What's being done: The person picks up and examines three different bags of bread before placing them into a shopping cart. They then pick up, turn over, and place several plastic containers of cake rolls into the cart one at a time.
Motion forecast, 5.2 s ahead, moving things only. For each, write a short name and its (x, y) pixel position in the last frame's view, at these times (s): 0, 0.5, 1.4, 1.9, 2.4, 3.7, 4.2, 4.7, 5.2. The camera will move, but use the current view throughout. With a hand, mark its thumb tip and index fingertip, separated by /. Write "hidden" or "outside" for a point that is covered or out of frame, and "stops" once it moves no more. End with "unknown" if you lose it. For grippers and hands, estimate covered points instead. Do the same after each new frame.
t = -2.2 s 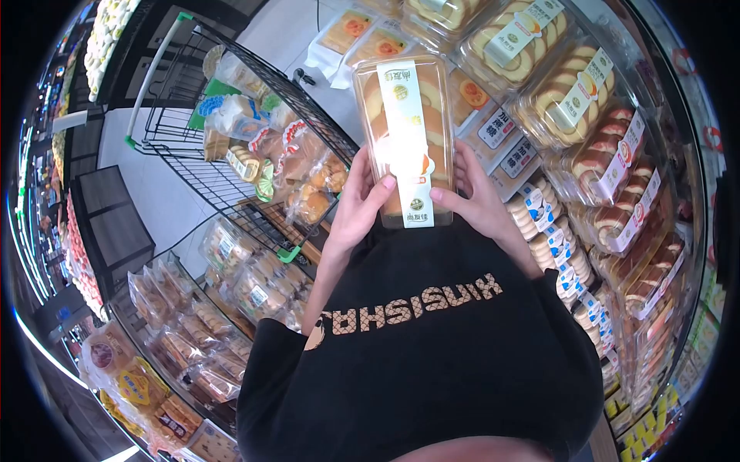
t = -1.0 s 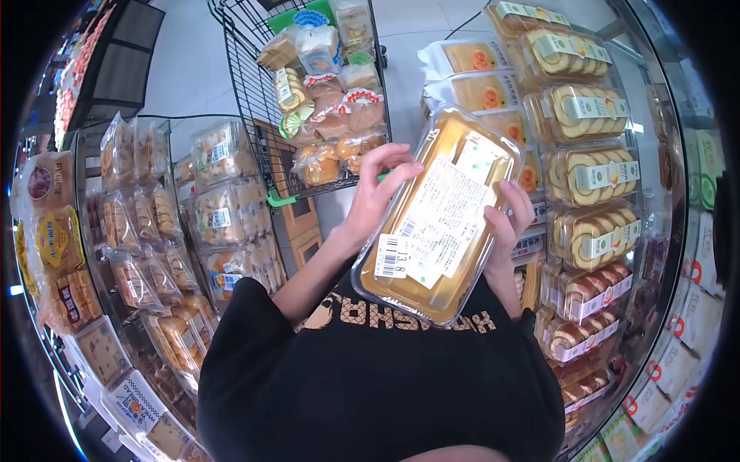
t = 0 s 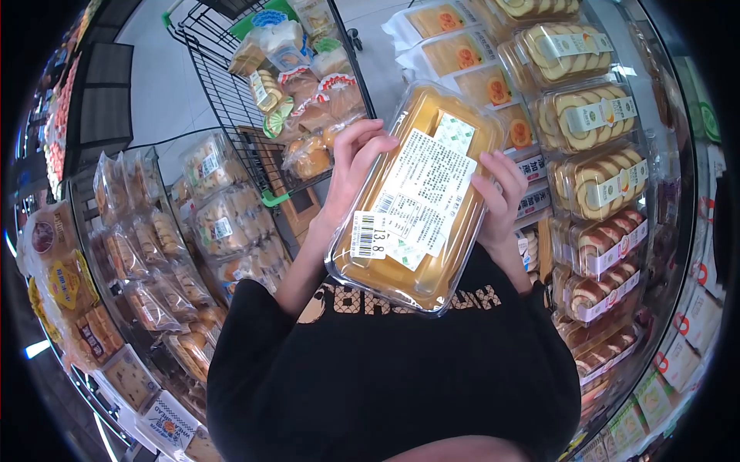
yellow cake roll container: (414, 199) (439, 143) (415, 147) (292, 113) (259, 89) stops
red cake roll container: (604, 350) (604, 350) (604, 350) (604, 350) (604, 350) (604, 350) (604, 350) (599, 357) (590, 361)
left hand: (400, 174)/(395, 139) (408, 200)/(400, 140) (398, 186)/(380, 133) (276, 115)/(285, 120) (246, 90)/(244, 100) (512, 203)/(518, 189) (579, 369)/(595, 344) (596, 376)/(592, 336) (582, 378)/(587, 343)
right hand: (458, 186)/(472, 177) (447, 211)/(459, 158) (425, 194)/(441, 141) (306, 121)/(319, 104) (261, 97)/(275, 90) (569, 269)/(578, 268) (572, 383)/(570, 390) (568, 388)/(569, 380) (553, 396)/(559, 370)

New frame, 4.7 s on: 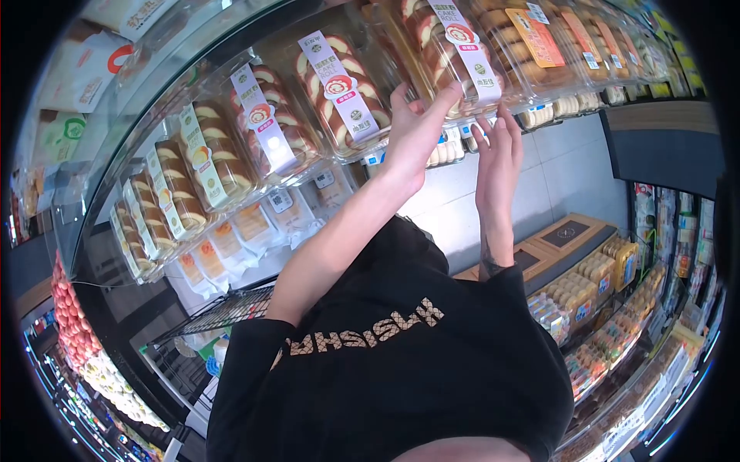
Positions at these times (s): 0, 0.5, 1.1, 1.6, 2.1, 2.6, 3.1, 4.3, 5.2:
red cake roll container: (451, 55) (448, 90) (351, 238) (311, 304) (321, 298) (332, 283) (333, 287) (287, 327) (279, 314)
left hand: (458, 88)/(410, 91) (448, 145)/(406, 120) (319, 295)/(281, 240) (263, 341)/(241, 349) (283, 365)/(267, 374) (309, 368)/(299, 373) (289, 365)/(267, 380) (271, 375)/(279, 369) (273, 352)/(271, 353)
right hand: (504, 122)/(500, 107) (523, 144)/(484, 126) (356, 282)/(341, 214) (305, 309)/(301, 322) (264, 298)/(241, 280) (256, 291)/(234, 276) (265, 289)/(241, 275) (259, 370)/(259, 347) (275, 353)/(273, 336)

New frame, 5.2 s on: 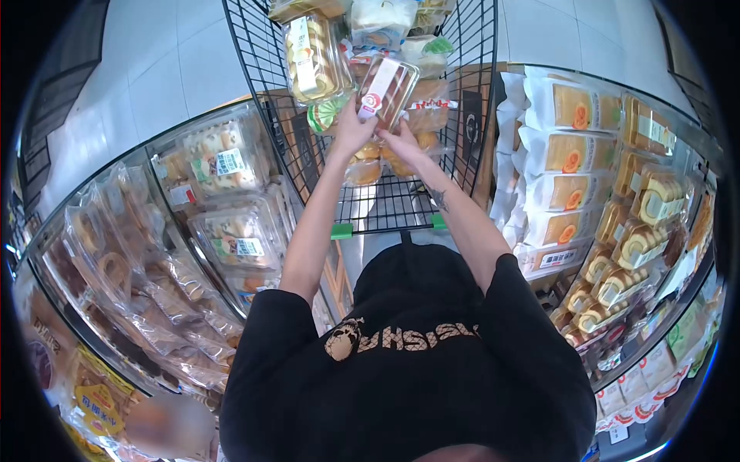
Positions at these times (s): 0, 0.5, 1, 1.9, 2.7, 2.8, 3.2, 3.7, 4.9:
red cake roll container: (385, 92) (359, 107) stops
red cake roll container: (549, 367) (549, 367) (549, 367) (549, 367) (549, 367) (549, 367) (549, 367) (545, 368) (495, 393)
black wire shopping cart with green trim: (370, 104) (370, 104) (395, 146) (420, 181) (457, 221) stops
left hand: (374, 120)/(357, 96) (402, 209)/(396, 191) (422, 244)/(418, 233) (365, 264)/(359, 260) (541, 355)/(542, 343) (549, 355)/(546, 343) (553, 362)/(547, 347) (533, 372)/(530, 368) (507, 394)/(529, 388)
right hand: (377, 130)/(392, 117) (463, 217)/(468, 196) (459, 246)/(462, 234) (467, 274)/(472, 263) (524, 366)/(527, 356) (530, 366)/(532, 355) (534, 370)/(536, 364) (523, 378)/(525, 369) (493, 377)/(504, 367)

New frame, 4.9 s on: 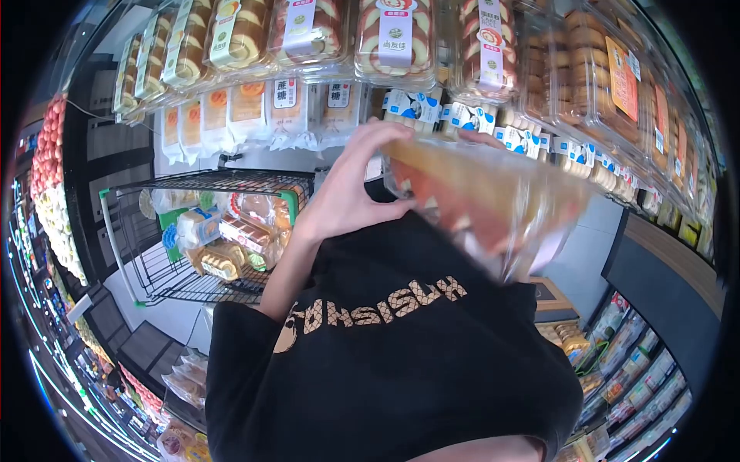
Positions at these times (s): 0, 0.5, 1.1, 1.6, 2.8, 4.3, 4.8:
red cake roll container: (486, 206) (384, 216) (352, 218) (390, 230) (232, 254) (229, 242) (229, 242)
left hand: (411, 202)/(404, 129) (313, 211)/(289, 218) (278, 194)/(241, 192) (310, 261)/(296, 269) (240, 277)/(253, 269) (265, 231)/(264, 226) (347, 95)/(354, 87)
right hand: (455, 195)/(452, 160) (381, 164)/(385, 116) (344, 164)/(346, 106) (358, 149)/(341, 117) (229, 267)/(240, 237) (281, 239)/(273, 230) (454, 94)/(434, 89)

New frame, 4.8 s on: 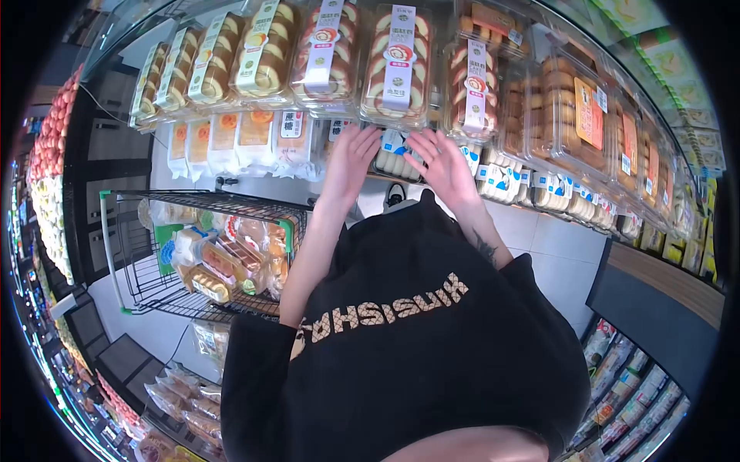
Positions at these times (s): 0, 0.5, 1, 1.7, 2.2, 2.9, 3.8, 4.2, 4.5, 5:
red cake roll container: (397, 64) (397, 64) (406, 71) (426, 109) (414, 205) (419, 216) (345, 251) (254, 324) (216, 284) (214, 248)
left hand: (353, 131)/(358, 125) (353, 114)/(362, 118) (377, 97)/(380, 105) (401, 189)/(366, 124) (369, 221)/(379, 225) (371, 228)/(379, 233) (306, 275)/(271, 273) (226, 309)/(203, 302) (237, 320)/(226, 306) (214, 260)/(217, 261)
right hand: (442, 135)/(425, 130) (449, 120)/(434, 113) (437, 113)/(433, 109) (435, 187)/(446, 125) (417, 159)/(420, 120) (427, 178)/(432, 133) (322, 225)/(301, 207) (250, 313)/(233, 319) (218, 311)/(215, 282) (211, 251)/(222, 252)

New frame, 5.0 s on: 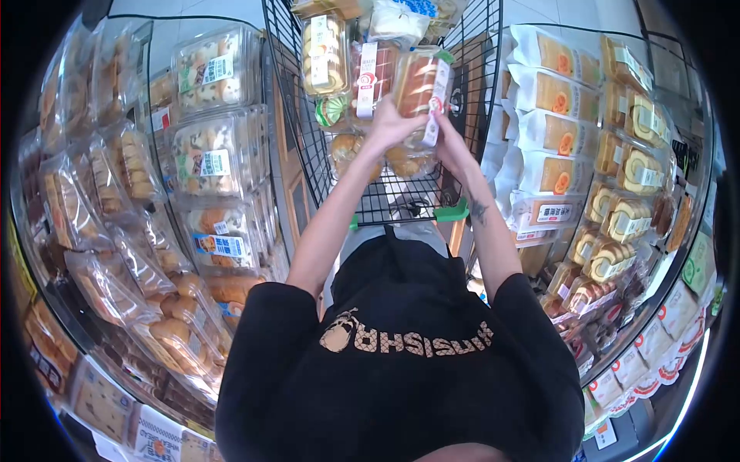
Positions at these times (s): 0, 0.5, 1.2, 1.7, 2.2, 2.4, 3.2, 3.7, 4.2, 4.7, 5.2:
red cake roll container: (423, 95) (429, 79) (434, 117) (434, 117) (434, 117) (434, 117) (434, 117) (434, 117) (434, 117) hidden hidden
red cake roll container: (591, 292) (591, 292) (591, 292) (591, 292) (594, 296) (595, 295) (571, 289) (558, 342) (567, 282) (451, 163) (409, 82)
left hand: (426, 118)/(403, 98) (433, 122)/(421, 90) (431, 162)/(430, 132) (581, 302)/(582, 285) (592, 310)/(585, 289) (589, 309)/(584, 286) (536, 325)/(560, 287) (565, 335)/(580, 344) (552, 323)/(569, 280) (454, 196)/(417, 166) (425, 112)/(393, 84)
right hand: (438, 111)/(421, 112) (436, 103)/(422, 105) (483, 242)/(480, 231) (573, 323)/(576, 323) (584, 326)/(571, 307) (586, 324)/(578, 305) (550, 333)/(578, 315) (580, 330)/(595, 340) (541, 323)/(569, 290) (472, 168)/(450, 161) (432, 104)/(416, 107)

